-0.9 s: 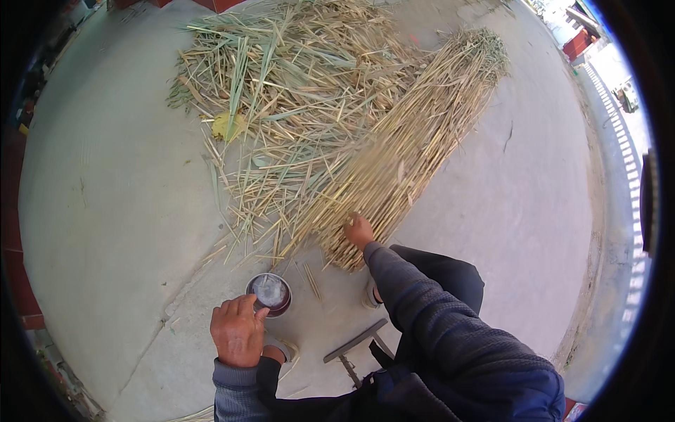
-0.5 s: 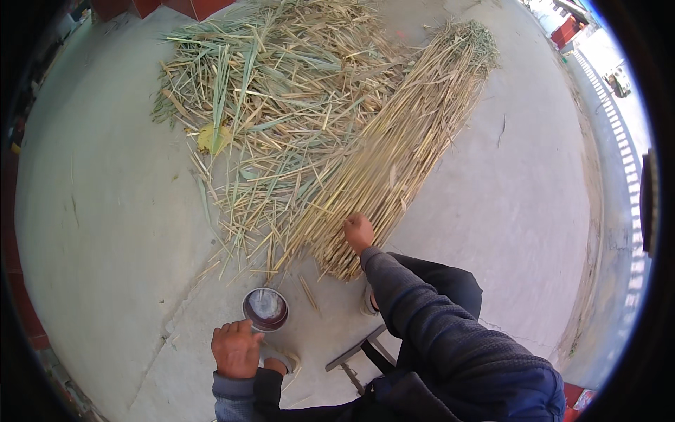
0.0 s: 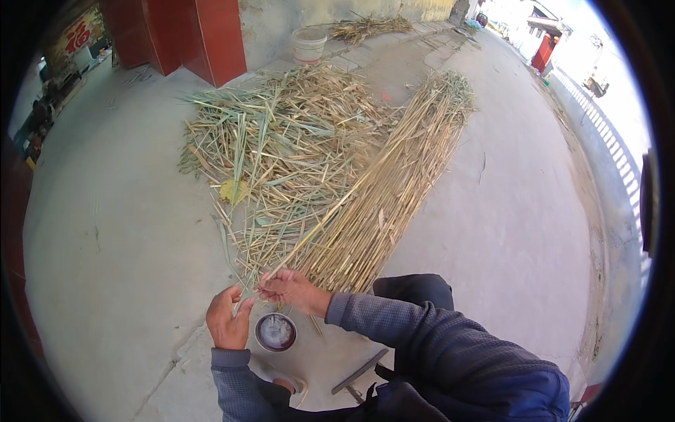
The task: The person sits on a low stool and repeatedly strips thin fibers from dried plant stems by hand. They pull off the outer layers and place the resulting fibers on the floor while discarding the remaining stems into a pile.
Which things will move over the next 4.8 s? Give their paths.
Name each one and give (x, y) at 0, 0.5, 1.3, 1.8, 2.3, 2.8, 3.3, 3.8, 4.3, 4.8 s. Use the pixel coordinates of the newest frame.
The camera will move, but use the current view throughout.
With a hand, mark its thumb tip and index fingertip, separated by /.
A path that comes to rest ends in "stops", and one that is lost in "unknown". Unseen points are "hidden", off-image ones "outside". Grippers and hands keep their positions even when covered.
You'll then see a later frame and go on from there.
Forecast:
long dried reed stem: (332, 213) (319, 218) (305, 234) (295, 234) (287, 237) (298, 238) (281, 240) (270, 248) (276, 251) (273, 253)
left hand: (251, 303)/(239, 293) (219, 320)/(211, 315) (160, 297)/(155, 303) (233, 297)/(226, 301) (236, 293)/(231, 293) (189, 289)/(177, 289) (203, 306)/(197, 307) (233, 291)/(226, 291) (220, 286)/(214, 288) (220, 299)/(208, 297)
right hand: (268, 280)/(263, 282) (284, 244)/(284, 249) (273, 252)/(276, 262) (264, 257)/(263, 263) (269, 250)/(268, 256) (269, 256)/(270, 265) (279, 237)/(278, 242) (267, 248)/(266, 255) (271, 247)/(272, 252) (269, 248)/(272, 254)

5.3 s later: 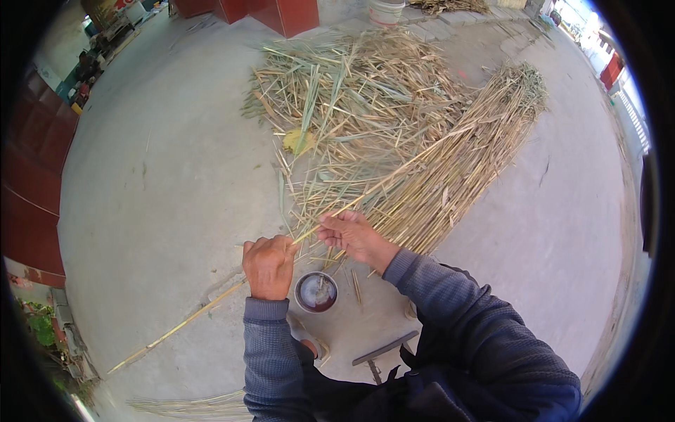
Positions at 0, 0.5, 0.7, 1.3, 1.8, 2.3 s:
left hand: (291, 247)/(282, 248) (273, 261)/(263, 252) (287, 249)/(281, 245) (228, 240)/(225, 242) (306, 244)/(300, 241) (303, 243)/(297, 241)
right hand: (327, 215)/(323, 218) (338, 196)/(335, 203) (334, 198)/(331, 206) (345, 195)/(344, 199) (324, 211)/(324, 215) (329, 212)/(329, 210)

